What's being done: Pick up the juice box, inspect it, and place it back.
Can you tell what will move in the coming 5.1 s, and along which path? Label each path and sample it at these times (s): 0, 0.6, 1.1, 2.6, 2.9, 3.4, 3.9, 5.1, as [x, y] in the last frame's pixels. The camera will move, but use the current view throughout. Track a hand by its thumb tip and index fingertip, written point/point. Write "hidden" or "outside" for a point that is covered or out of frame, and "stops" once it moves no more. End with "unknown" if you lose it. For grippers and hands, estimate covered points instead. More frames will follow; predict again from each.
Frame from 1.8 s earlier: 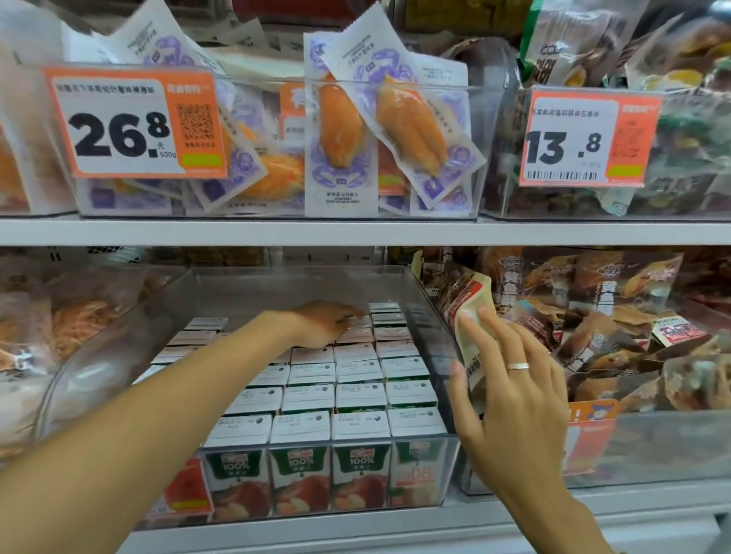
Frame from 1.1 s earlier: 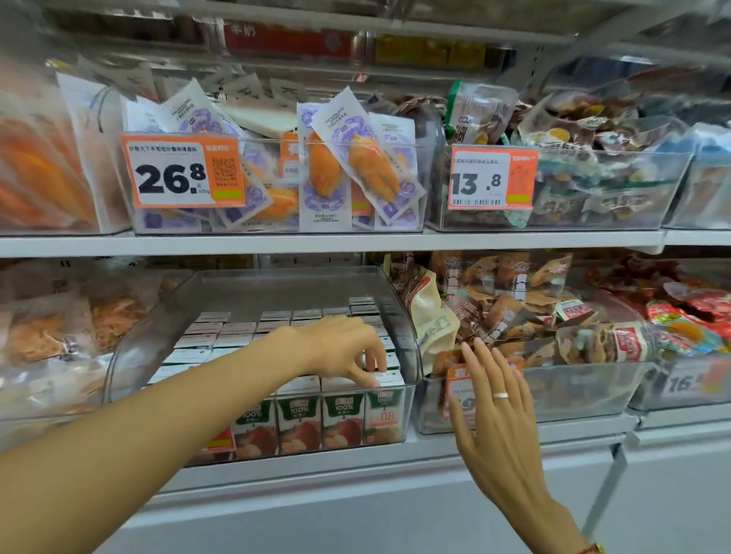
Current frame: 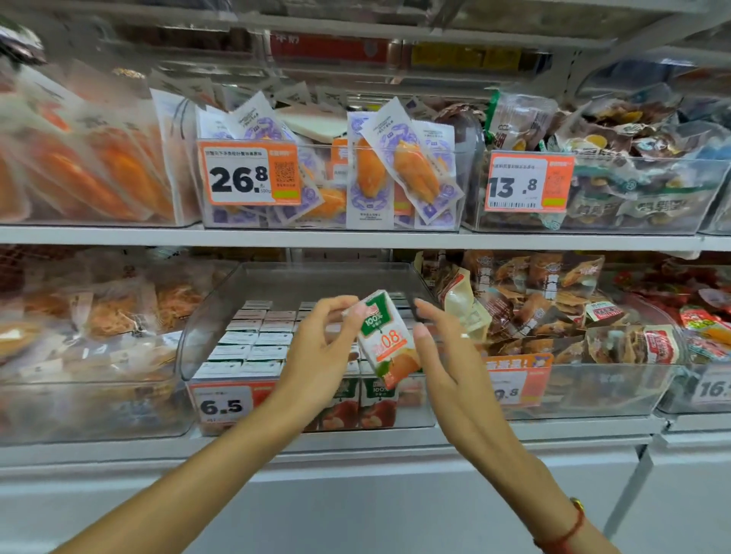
orange juice box with green top: [386, 339] [316, 400] [289, 388] [295, 387] [309, 395] [317, 400] [297, 380] [308, 387]
left hand: [360, 304]/[364, 298] [296, 386]/[304, 378] [274, 380]/[292, 378] [280, 382]/[295, 373] [295, 389]/[299, 359] [300, 424]/[301, 371] [284, 387]/[283, 340] [289, 375]/[304, 366]
right hand: [416, 326]/[407, 301] [321, 359]/[305, 381] [309, 416]/[306, 378] [317, 391]/[299, 398] [316, 386]/[311, 392] [332, 420]/[329, 375] [319, 399]/[310, 342] [320, 382]/[329, 357]

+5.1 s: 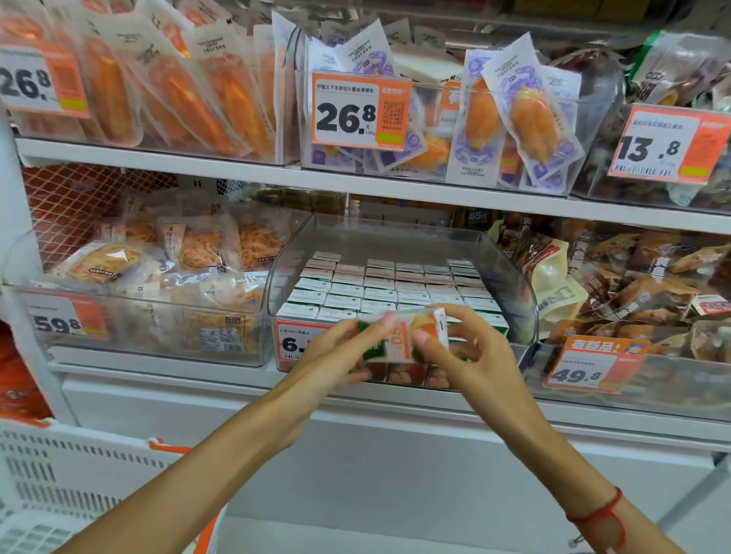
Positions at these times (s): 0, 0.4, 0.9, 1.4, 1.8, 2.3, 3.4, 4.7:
orange juice box with green top: [402, 336] [390, 344] [401, 342] [502, 302] [510, 308] [509, 363] [501, 350] [501, 350]
orange juice box with green top: [493, 323] [493, 323] [493, 323] [493, 323] [493, 323] [493, 323] [493, 299] [385, 335]
left hand: [393, 320]/[393, 316] [392, 323]/[371, 294] [399, 328]/[388, 305] [486, 318]/[485, 279] [502, 314]/[502, 277] [509, 336]/[504, 333] [498, 291]/[490, 281] [369, 326]/[380, 327]
right hand: [415, 333]/[421, 311] [407, 355]/[389, 372] [409, 345]/[396, 317] [489, 327]/[495, 278] [541, 341]/[540, 310] [545, 341]/[540, 308] [542, 343]/[539, 310] [400, 351]/[391, 330]

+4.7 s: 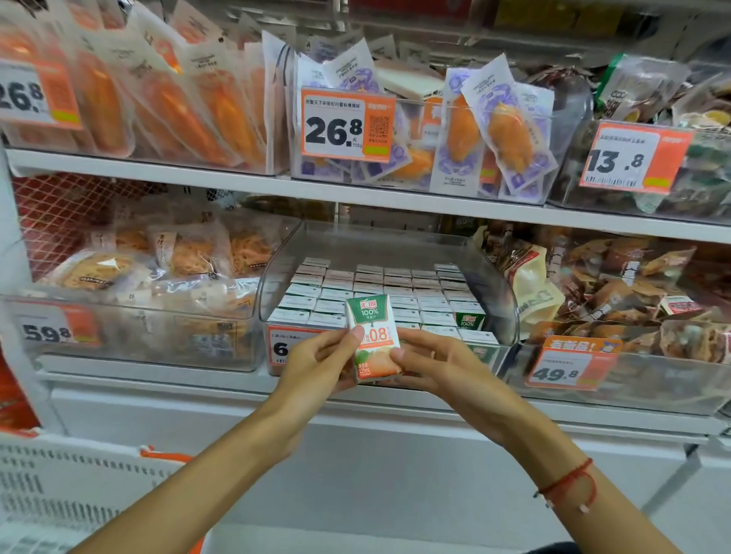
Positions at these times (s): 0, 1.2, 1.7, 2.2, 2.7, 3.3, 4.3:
orange juice box with green top: [373, 338] [379, 349] [386, 336] [375, 348] [388, 340] [378, 340] [386, 330]
left hand: [358, 330]/[368, 330] [368, 330]/[381, 333] [373, 330]/[373, 321] [359, 334]/[361, 329] [391, 366]/[382, 316] [378, 326]/[372, 318] [385, 326]/[373, 294]
right hand: [387, 353]/[380, 334] [386, 352]/[384, 334] [374, 365]/[393, 315] [386, 348]/[382, 343] [399, 368]/[401, 333] [371, 356]/[379, 321] [406, 324]/[380, 331]

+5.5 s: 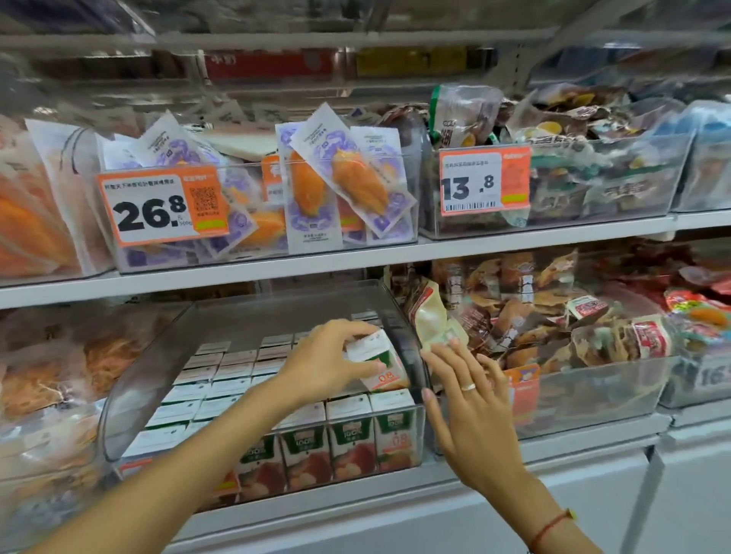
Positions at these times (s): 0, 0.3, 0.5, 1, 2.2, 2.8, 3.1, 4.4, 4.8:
orange juice box with green top: [378, 361] [388, 376] stops
apple juice box with green top: [385, 367] [385, 367] [385, 367] [384, 363] [346, 339] [248, 469] [244, 464] [238, 450] [229, 456]
left hand: [384, 364]/[381, 333] [399, 383]/[394, 358] [395, 380]/[391, 366] [384, 366]/[379, 352] [313, 317]/[312, 317] [230, 449]/[230, 444] [223, 455]/[228, 435] [211, 444]/[211, 436] [205, 447]/[215, 434]
right hand: [427, 384]/[424, 353] [426, 388]/[425, 354] [426, 390]/[426, 354] [427, 387]/[426, 353] [407, 376]/[408, 352] [249, 425]/[241, 459] [253, 411]/[238, 431] [233, 490]/[251, 436] [235, 458]/[247, 442]

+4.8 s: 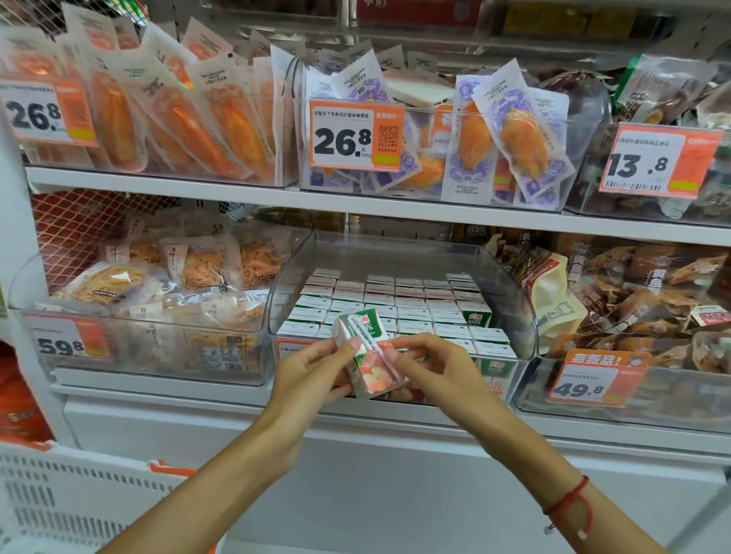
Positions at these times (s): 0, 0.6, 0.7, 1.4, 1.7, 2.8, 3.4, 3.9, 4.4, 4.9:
apple juice box with green top: [371, 353] [394, 341] [401, 348] [372, 350] [377, 362] [389, 365] [455, 292] [486, 305] [484, 321] [482, 319]
left hand: [357, 341]/[360, 334] [383, 364]/[384, 314] [382, 369]/[393, 316] [357, 341]/[346, 300] [358, 330]/[369, 342] [371, 340]/[387, 367] [447, 288]/[428, 277] [493, 312]/[495, 289] [486, 322]/[486, 315] [473, 311]/[468, 299]
right hand: [381, 354]/[384, 347] [401, 363]/[396, 321] [408, 363]/[405, 323] [390, 376]/[385, 309] [402, 355]/[386, 340] [408, 386]/[386, 349] [525, 337]/[534, 310] stops

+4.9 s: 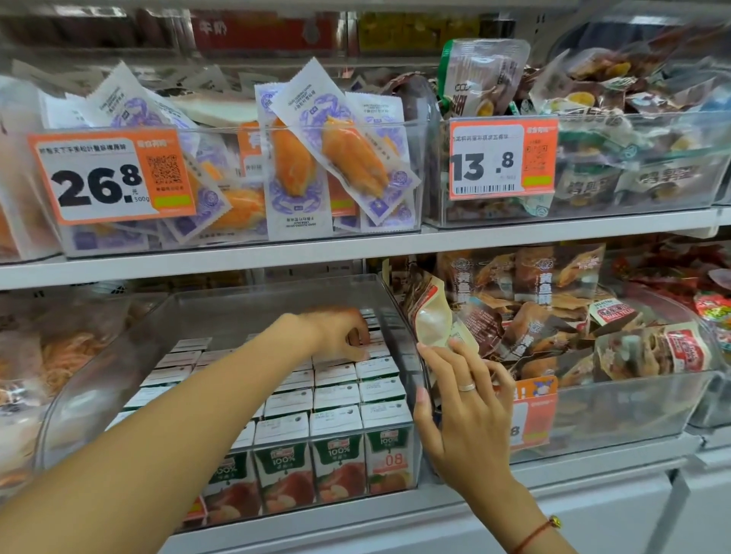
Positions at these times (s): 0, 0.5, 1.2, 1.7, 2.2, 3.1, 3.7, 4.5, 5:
apple juice box with green top: [373, 351] [367, 331] [175, 524] [207, 481] [194, 475] [153, 497] [176, 479] [166, 486] [157, 491]
left hand: [370, 354]/[368, 339] [366, 321]/[352, 311] [113, 466]/[171, 430] [162, 483]/[189, 465] [151, 476]/[179, 464] [129, 475]/[167, 450] [157, 471]/[158, 454] [180, 501]/[146, 432] [197, 549]/[137, 434]
right hand: [422, 384]/[421, 347] [422, 388]/[421, 351] [182, 426]/[170, 478] [216, 420]/[189, 455] [204, 491]/[196, 473] [146, 540]/[153, 507] outside/[199, 454] [173, 518]/[182, 452] [177, 493]/[147, 453]

